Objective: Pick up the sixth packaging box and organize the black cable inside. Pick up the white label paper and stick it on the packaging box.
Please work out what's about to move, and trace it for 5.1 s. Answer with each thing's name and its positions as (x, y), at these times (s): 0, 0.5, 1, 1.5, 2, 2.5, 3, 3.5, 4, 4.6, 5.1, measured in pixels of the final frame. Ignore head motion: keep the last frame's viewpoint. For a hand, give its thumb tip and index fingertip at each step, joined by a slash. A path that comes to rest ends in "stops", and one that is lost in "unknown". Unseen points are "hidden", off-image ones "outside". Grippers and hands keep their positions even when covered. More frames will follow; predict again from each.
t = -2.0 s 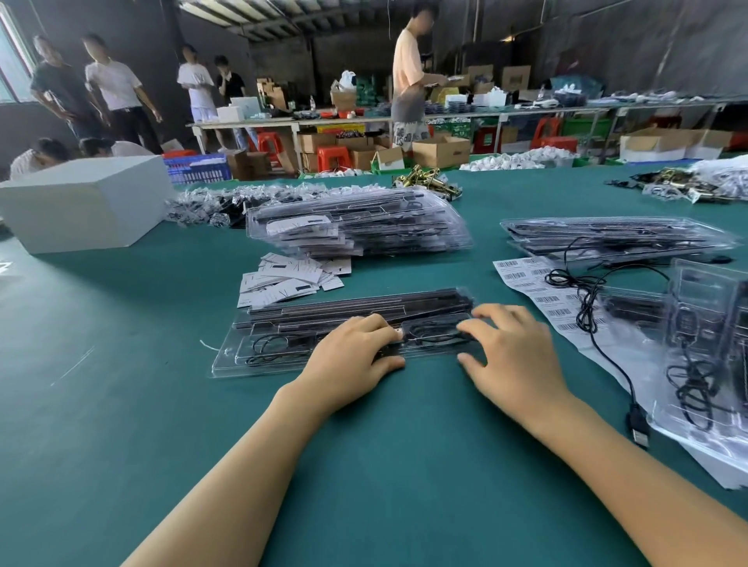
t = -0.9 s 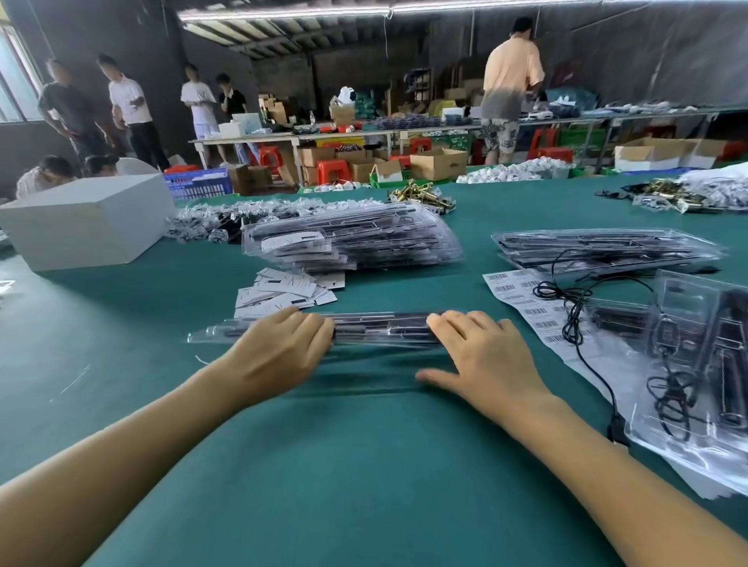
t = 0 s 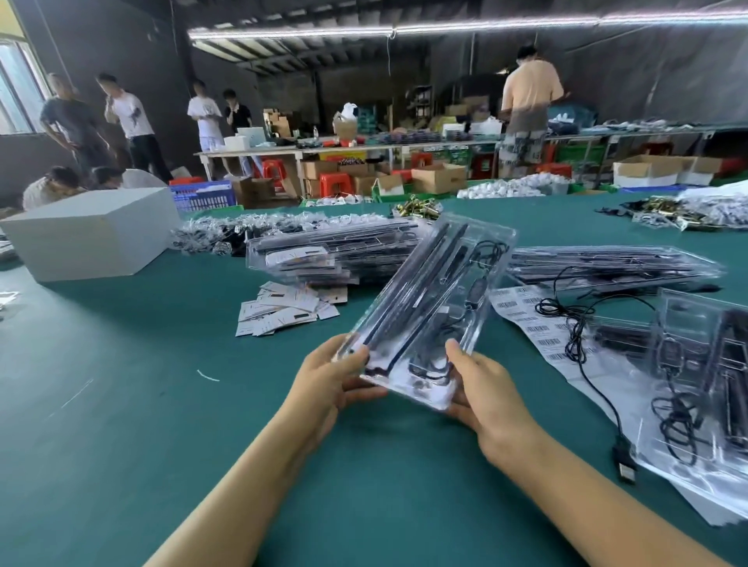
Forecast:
clear plastic package with black light and cable: (432, 306) (448, 349) (461, 343) (443, 337) (446, 330) (435, 332) (442, 331) (432, 341) (435, 345) stops
white printed label card: hidden hidden hidden hidden hidden (306, 305) (355, 271) (449, 327) (458, 331) (459, 332) (453, 335)
left hand: (370, 353)/(373, 342) (338, 353)/(334, 350) (376, 399)/(379, 373) (357, 375)/(361, 355) (359, 380)/(357, 355) (357, 379)/(358, 366) (362, 383)/(357, 354) (357, 380)/(359, 358) (363, 390)/(364, 368) (357, 373)/(363, 369) (338, 391)/(337, 391)
right hand: (438, 345)/(431, 363) (445, 364)/(448, 368) (445, 363)/(451, 377) (523, 376)/(502, 363) (352, 303)/(351, 293) (299, 319)/(307, 315) (377, 273)/(373, 280) (465, 331)/(455, 333) (475, 333)/(466, 326) (477, 331)/(468, 323) (473, 334)/(464, 331)

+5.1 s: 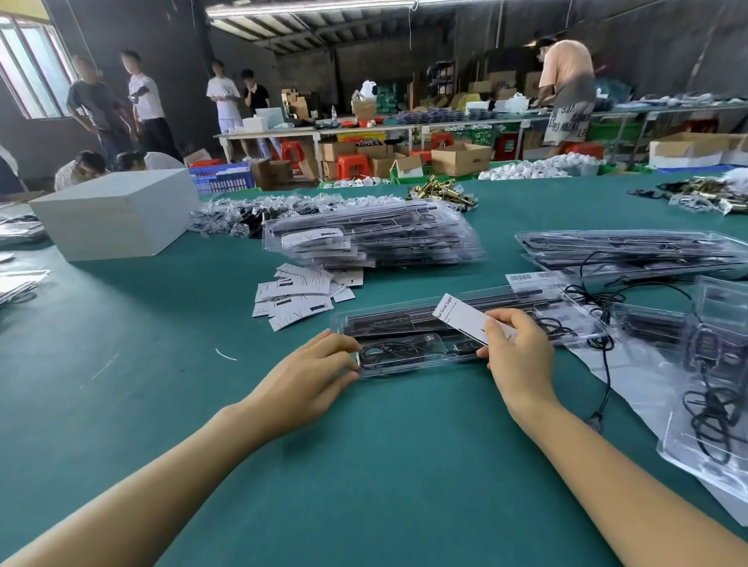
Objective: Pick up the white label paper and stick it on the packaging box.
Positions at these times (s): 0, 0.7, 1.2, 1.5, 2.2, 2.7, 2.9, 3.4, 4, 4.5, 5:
clear plastic package with black light and cable: (456, 330) (470, 316) (467, 328) (465, 325) (466, 325) (466, 324) stops
white printed label card: (471, 320) (414, 347) (393, 385) (389, 382) (398, 376) (397, 378) (396, 377) (397, 381) (412, 373) (415, 362) (416, 357)
left hand: (352, 374)/(351, 373) (346, 325)/(345, 340) (347, 336)/(344, 348) (349, 343)/(341, 355) (377, 448)/(361, 412) (395, 395)/(373, 341) (404, 389)/(372, 336) (404, 394)/(377, 343) (392, 375)/(384, 359) (383, 400)/(374, 375) (404, 413)/(390, 367)
right hand: (492, 320)/(483, 316) (427, 340)/(433, 333) (410, 359)/(398, 332) (408, 362)/(410, 369) (406, 355)/(406, 356) (408, 351)/(407, 353) (408, 350)/(405, 349) (407, 350)/(406, 350) (443, 358)/(451, 351) (439, 353)/(456, 354) (437, 358)/(454, 354)

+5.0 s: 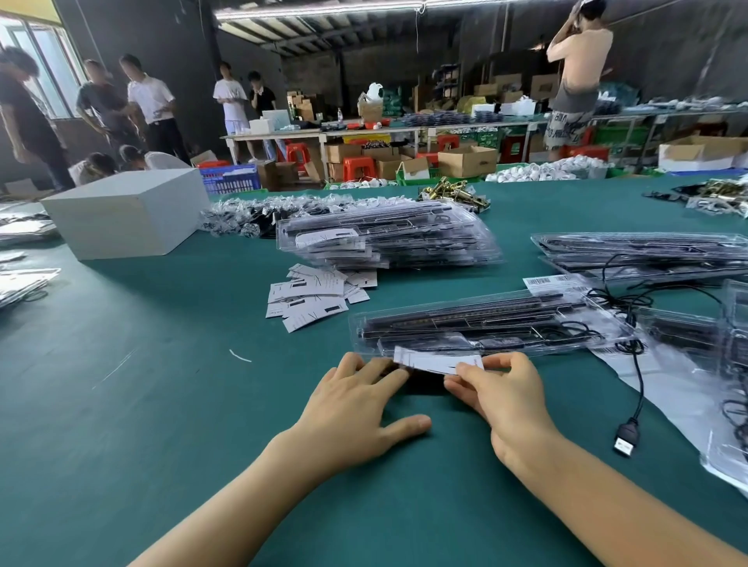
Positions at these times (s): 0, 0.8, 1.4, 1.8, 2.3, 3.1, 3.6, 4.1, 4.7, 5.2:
white printed label card: (437, 361) (424, 355) (425, 352) (426, 353) (419, 354) (417, 358) (414, 359) (413, 353) (425, 354) (426, 356)
left hand: (429, 419)/(410, 371) (430, 425)/(411, 362) (429, 422)/(410, 360) (430, 427)/(408, 349) (431, 416)/(397, 345) (406, 432)/(365, 406) (337, 352)/(340, 359) (368, 361)/(365, 374) (372, 368)/(389, 361) (387, 387)/(399, 373)
right hand: (460, 363)/(477, 358) (460, 366)/(459, 358) (443, 404)/(452, 388) (441, 426)/(450, 388) (427, 386)/(428, 346) (436, 383)/(441, 373) (440, 378)/(434, 364) (443, 381)/(432, 358) (442, 382)/(442, 364) (438, 382)/(442, 366)

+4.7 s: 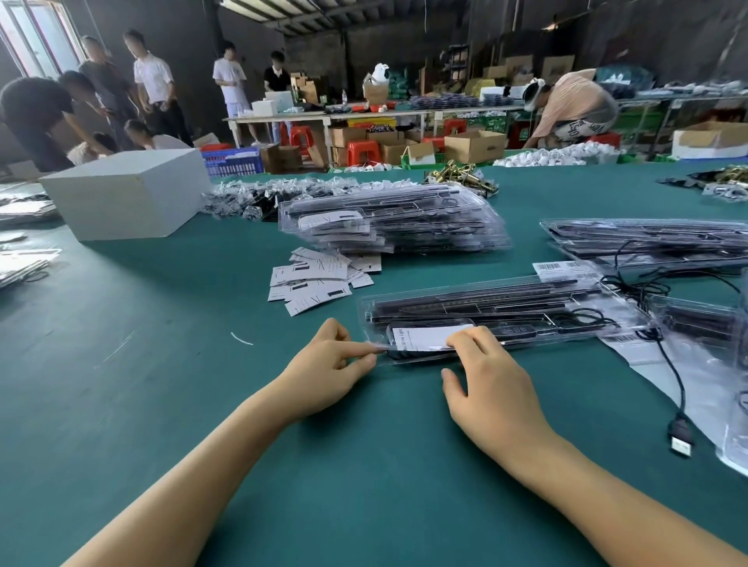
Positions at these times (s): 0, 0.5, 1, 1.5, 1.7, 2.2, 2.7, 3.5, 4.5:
clear plastic package with black light and cable: (491, 316) (491, 317) (492, 318) (487, 302) (486, 302) (485, 303) (467, 316) (447, 309) (532, 273)
white printed label card: (430, 339) (431, 341) (431, 345) (423, 350) (422, 352) (424, 350) (422, 343) (399, 323) (584, 271)
left hand: (376, 352)/(394, 346) (390, 372)/(403, 359) (367, 341)/(361, 345) (364, 350)/(365, 322) (360, 347)/(362, 324) (358, 344)/(358, 330) (360, 344)/(358, 335) (346, 317)/(333, 309) (361, 309)/(377, 321)
right hand: (447, 368)/(447, 350) (443, 368)/(448, 352) (454, 364)/(454, 364) (448, 362)/(448, 367) (442, 362)/(439, 369) (465, 340)/(459, 344) (483, 336)/(476, 340) (477, 337)/(479, 319) (585, 271)/(566, 269)

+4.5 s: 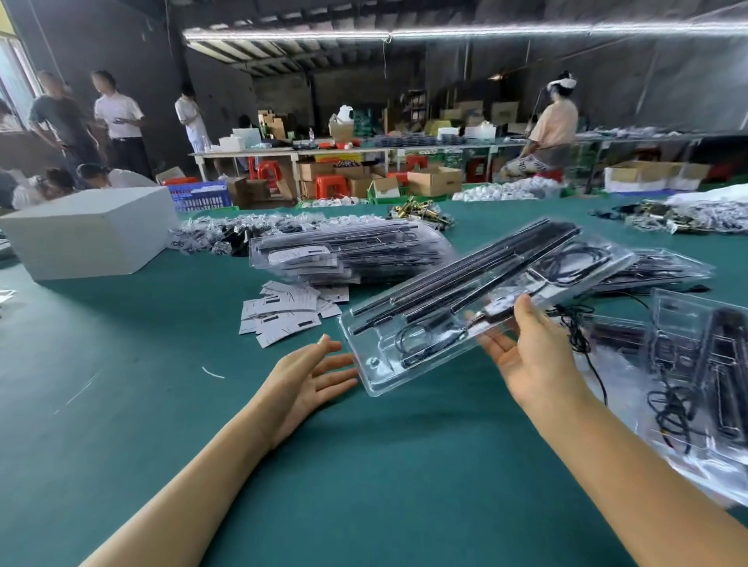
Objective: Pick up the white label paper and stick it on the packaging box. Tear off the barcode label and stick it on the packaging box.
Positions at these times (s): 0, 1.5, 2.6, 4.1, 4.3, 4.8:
clear plastic package with black light and cable: (479, 298) (378, 346) (396, 348) (357, 357) stops
white printed label card: (526, 295) (455, 348) (460, 360) hidden hidden hidden
sheet of barcode stickers: (608, 374) (608, 374) (611, 377) (437, 332) (425, 335) (421, 334)
left hand: (329, 337)/(345, 348) (270, 351)/(262, 351) (341, 392)/(348, 355) (382, 348)/(399, 342) (393, 349)/(405, 347) (409, 352)/(411, 337)
right hand: (519, 295)/(504, 294) (521, 333)/(520, 337) (536, 344)/(554, 340) (431, 363)/(430, 356) (426, 356)/(435, 337) (412, 363)/(421, 334)

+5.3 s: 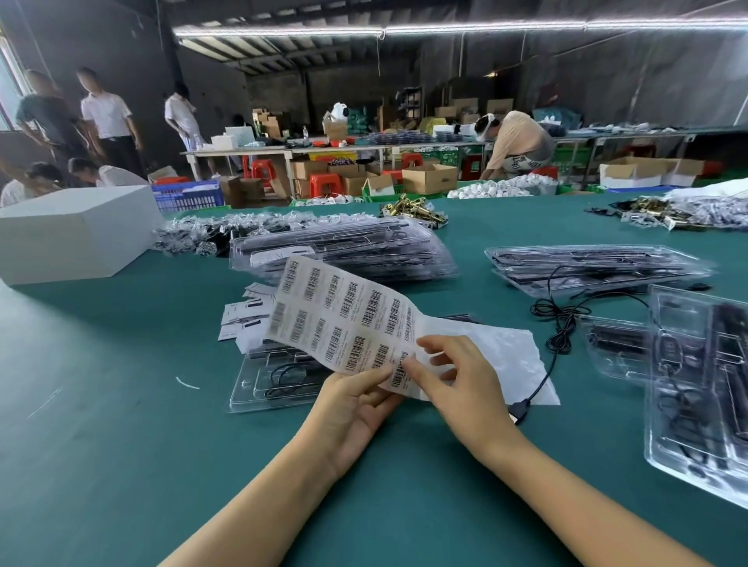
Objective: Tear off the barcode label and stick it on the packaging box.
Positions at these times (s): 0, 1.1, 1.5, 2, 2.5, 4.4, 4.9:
sheet of barcode stickers: (403, 339) (413, 347) (406, 350) (403, 360) (393, 336) hidden hidden
small barcode sticker: (402, 371) (402, 372) (400, 375) (424, 343) (472, 273) (497, 298) (481, 301)
left hand: (395, 369)/(398, 346) (390, 359)/(398, 343) (387, 359)/(401, 349) (387, 363)/(398, 357) (374, 344)/(381, 331) unknown
right hand: (405, 358)/(414, 340) (415, 357)/(423, 357) (410, 368)/(417, 370) (423, 332)/(439, 324) (429, 333)/(457, 269) (488, 312)/(486, 291) (469, 323)/(472, 298)

